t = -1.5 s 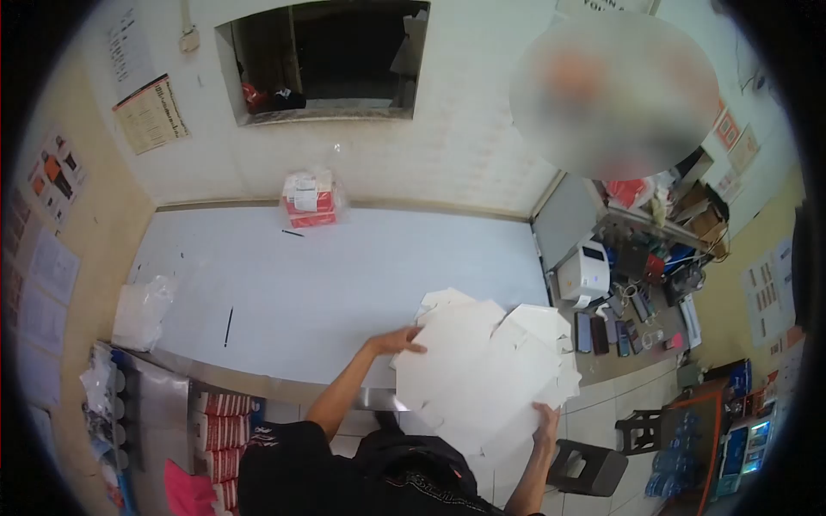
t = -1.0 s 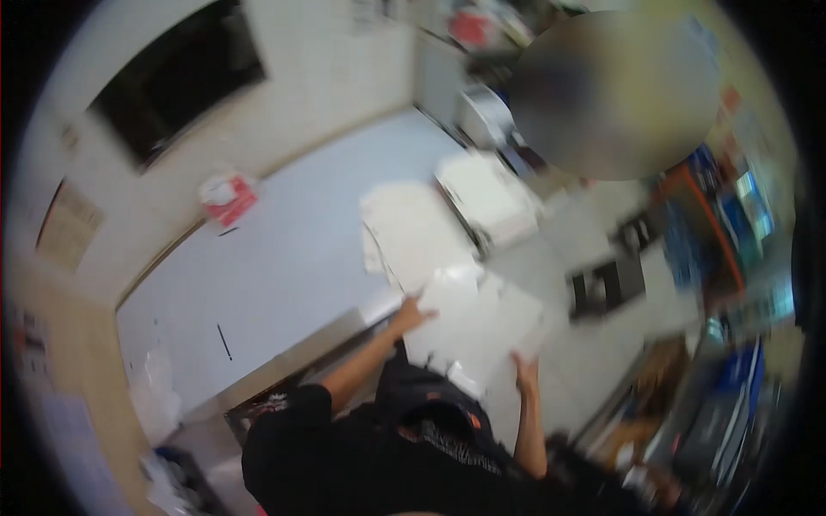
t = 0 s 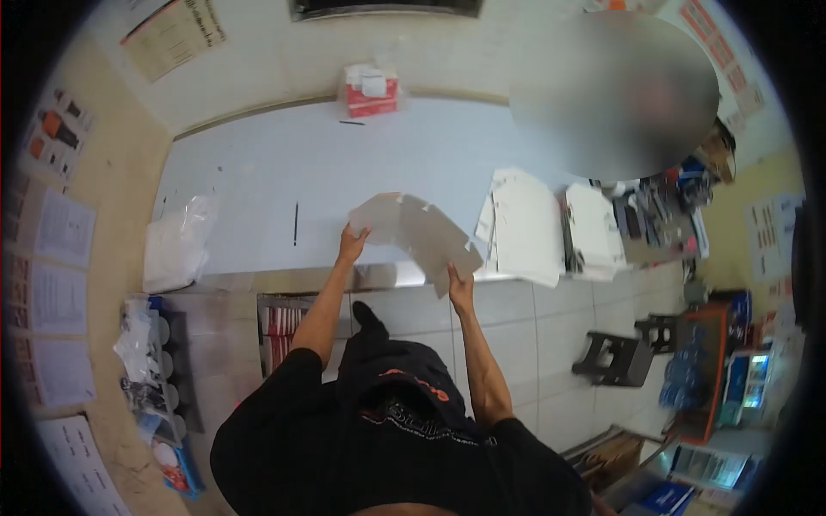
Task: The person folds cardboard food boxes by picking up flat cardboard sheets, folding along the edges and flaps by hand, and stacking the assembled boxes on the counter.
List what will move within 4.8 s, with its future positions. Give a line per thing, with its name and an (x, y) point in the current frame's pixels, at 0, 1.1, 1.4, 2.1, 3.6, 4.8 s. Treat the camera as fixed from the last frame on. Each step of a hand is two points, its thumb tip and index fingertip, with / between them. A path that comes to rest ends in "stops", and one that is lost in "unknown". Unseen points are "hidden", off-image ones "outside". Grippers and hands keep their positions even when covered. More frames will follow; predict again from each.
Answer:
bunch of white cardboard box blanks: (416, 235) (405, 237) (402, 234) (399, 260) (382, 269) (454, 244)
left hand: (370, 228)/(364, 218) (395, 200)/(396, 192) (387, 200)/(391, 196) (392, 224)/(396, 215) (386, 216)/(383, 207) (421, 205)/(424, 201)
right hand: (450, 264)/(450, 260) (418, 204)/(417, 192) (422, 199)/(412, 184) (416, 221)/(407, 209) (410, 236)/(403, 218) (519, 191)/(519, 170)

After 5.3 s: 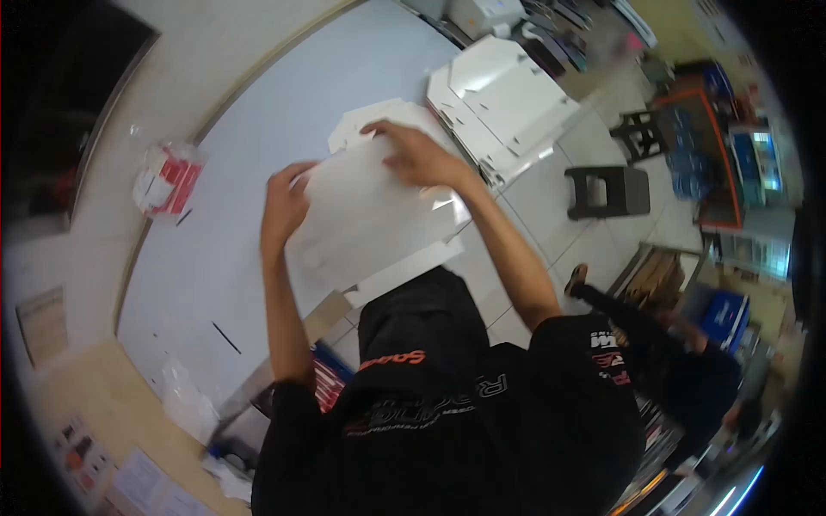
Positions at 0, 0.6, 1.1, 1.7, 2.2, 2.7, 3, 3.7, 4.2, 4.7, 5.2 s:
bunch of white cardboard box blanks: (374, 219) (424, 200) (450, 210) (443, 203) (437, 214) (437, 179) (434, 124) (552, 129) (526, 120) (507, 151) (478, 166)
left hand: (304, 177)/(314, 165) (382, 161)/(386, 154) (399, 181)/(401, 170) (402, 180)/(394, 174) (409, 176)/(399, 168) (367, 200)/(364, 205) (378, 172)/(381, 184) (523, 126)/(515, 135) (475, 118)/(471, 130) (432, 157)/(426, 163) (414, 171)/(412, 178)
right hand: (390, 159)/(368, 134) (397, 146)/(390, 141) (416, 168)/(409, 161) (425, 155)/(406, 147) (410, 165)/(391, 149) (521, 138)/(519, 114) (507, 146)/(500, 109) (542, 84)/(544, 41) (504, 156)/(500, 137) (490, 116)/(472, 79) (492, 71)/(481, 37)

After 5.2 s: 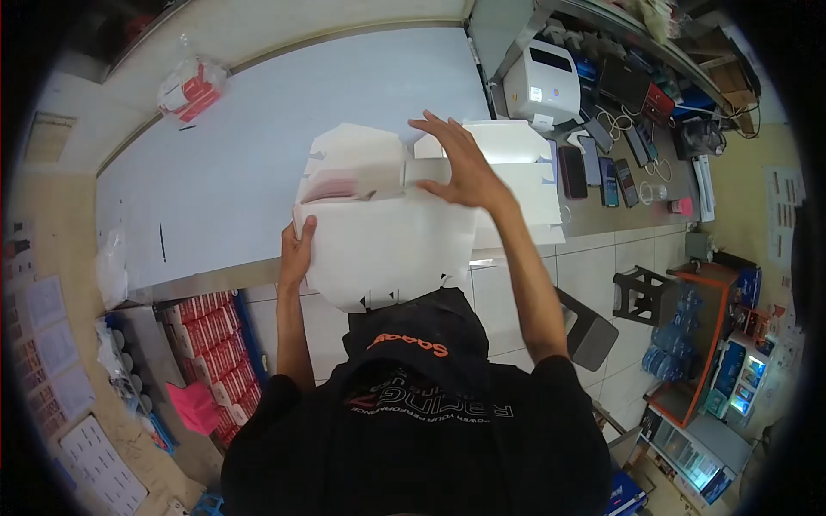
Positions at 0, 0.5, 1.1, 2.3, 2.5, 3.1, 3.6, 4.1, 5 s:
bunch of white cardboard box blanks: (385, 243) (349, 269) (324, 282) (334, 213) (342, 208) (336, 203) (324, 201) (322, 201) (319, 209)
left hand: (313, 216)/(321, 219) (280, 248)/(285, 246) (251, 260)/(259, 263) (285, 234)/(301, 243) (302, 238)/(311, 244) (304, 238)/(299, 232) (286, 235)/(290, 234) (274, 236)/(278, 235) (269, 227)/(278, 221)
right hand: (426, 159)/(423, 117) (378, 237)/(369, 222) (370, 243)/(361, 220) (306, 259)/(297, 251) (315, 245)/(307, 229) (334, 233)/(325, 209) (354, 241)/(345, 224) (358, 240)/(355, 201) (365, 239)/(376, 202)

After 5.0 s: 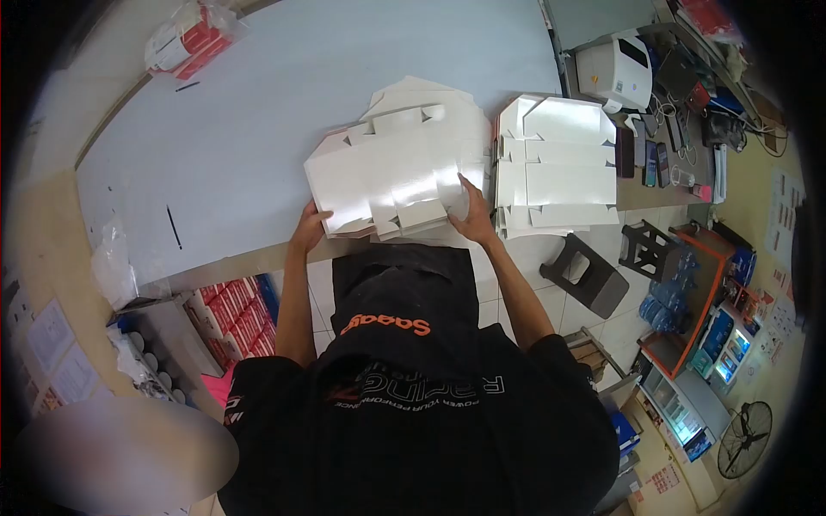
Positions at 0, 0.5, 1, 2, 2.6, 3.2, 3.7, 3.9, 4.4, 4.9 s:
bunch of white cardboard box blanks: (387, 178) (379, 184) (382, 192) (481, 181) (600, 143) (585, 145) stops
bunch of white cardboard box blanks: (555, 165) (555, 165) (555, 165) (655, 199) (583, 196) (554, 205) (549, 193) (549, 193) (548, 197) (534, 202)
left hand: (333, 205)/(337, 193) (323, 203)/(325, 194) (322, 206)/(327, 197) (436, 154)/(397, 139) (607, 156)/(590, 155) (550, 200)/(544, 190) (522, 169)/(516, 165) (528, 166)/(508, 161) (537, 172)/(519, 164) (533, 171)/(525, 167)
right hand: (448, 215)/(463, 177) (453, 217)/(444, 190) (442, 202)/(448, 161) (694, 250)/(703, 261) (654, 211)/(666, 204) (570, 162)/(569, 134) (543, 171)/(544, 154) (546, 191)/(550, 174) (553, 190)/(553, 170) (583, 181)/(585, 150)

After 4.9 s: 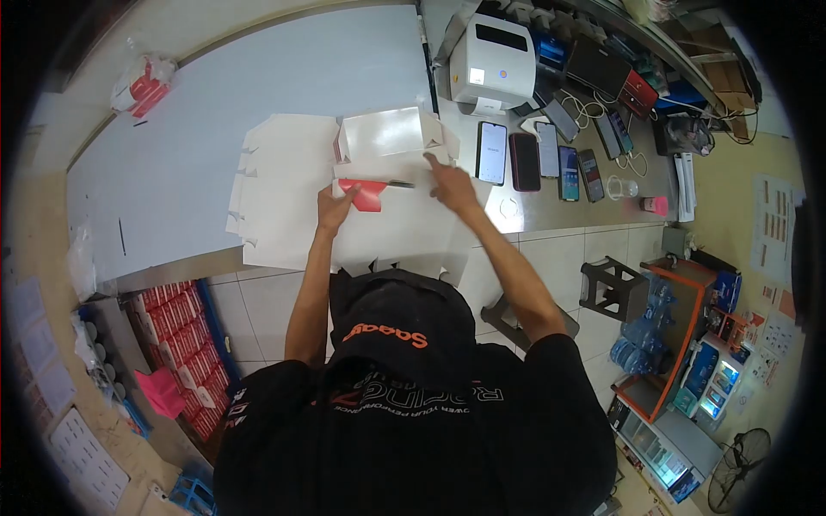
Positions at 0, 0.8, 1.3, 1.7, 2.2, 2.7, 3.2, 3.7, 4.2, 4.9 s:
bunch of white cardboard box blanks: (400, 226) (390, 235) (395, 228) (425, 195) (423, 198) (419, 201) (412, 195) (404, 188) (406, 191) (406, 166)
left hand: (358, 184)/(355, 183) (346, 197)/(340, 197) (341, 227)/(339, 229) (364, 200)/(371, 208) (386, 227)/(380, 212) (377, 229)/(369, 217) (367, 221)/(361, 207) (355, 214)/(351, 198) (363, 217)/(355, 186) (289, 250)/(288, 257)
right hand: (434, 191)/(429, 155) (456, 203)/(455, 181) (428, 249)/(439, 220) (392, 256)/(391, 245) (411, 251)/(414, 220) (415, 221)/(422, 193) (438, 247)/(442, 223) (466, 266)/(471, 230) (461, 237)/(470, 221) (318, 221)/(325, 197)

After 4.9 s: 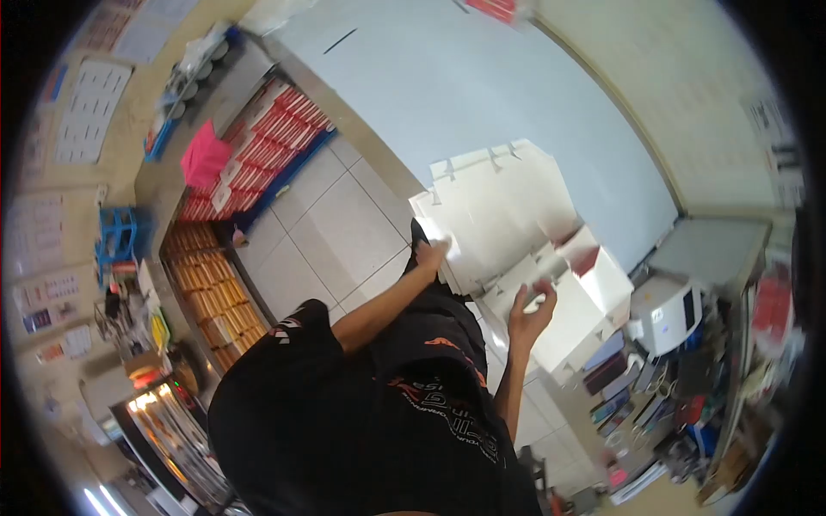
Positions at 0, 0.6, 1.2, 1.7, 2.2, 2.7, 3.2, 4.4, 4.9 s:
bunch of white cardboard box blanks: (497, 217) (483, 206) (456, 159) (484, 150) (445, 172) (449, 187) (450, 189) (452, 180) (448, 186)
left hand: (450, 241)/(438, 239) (443, 218)/(411, 215) (394, 139)/(396, 129) (440, 126)/(447, 113) (414, 129)/(426, 130) (453, 144)/(461, 140) (464, 157)/(470, 147) (461, 140)/(454, 149) (460, 153)/(465, 141)
right hand: (523, 284)/(544, 279) (515, 180)/(547, 172) (510, 179)/(530, 172) (500, 201)/(524, 189) (478, 220)/(489, 218) (429, 219)/(440, 226) (473, 167)/(477, 146) (477, 144)/(477, 155) (521, 149)/(528, 150)

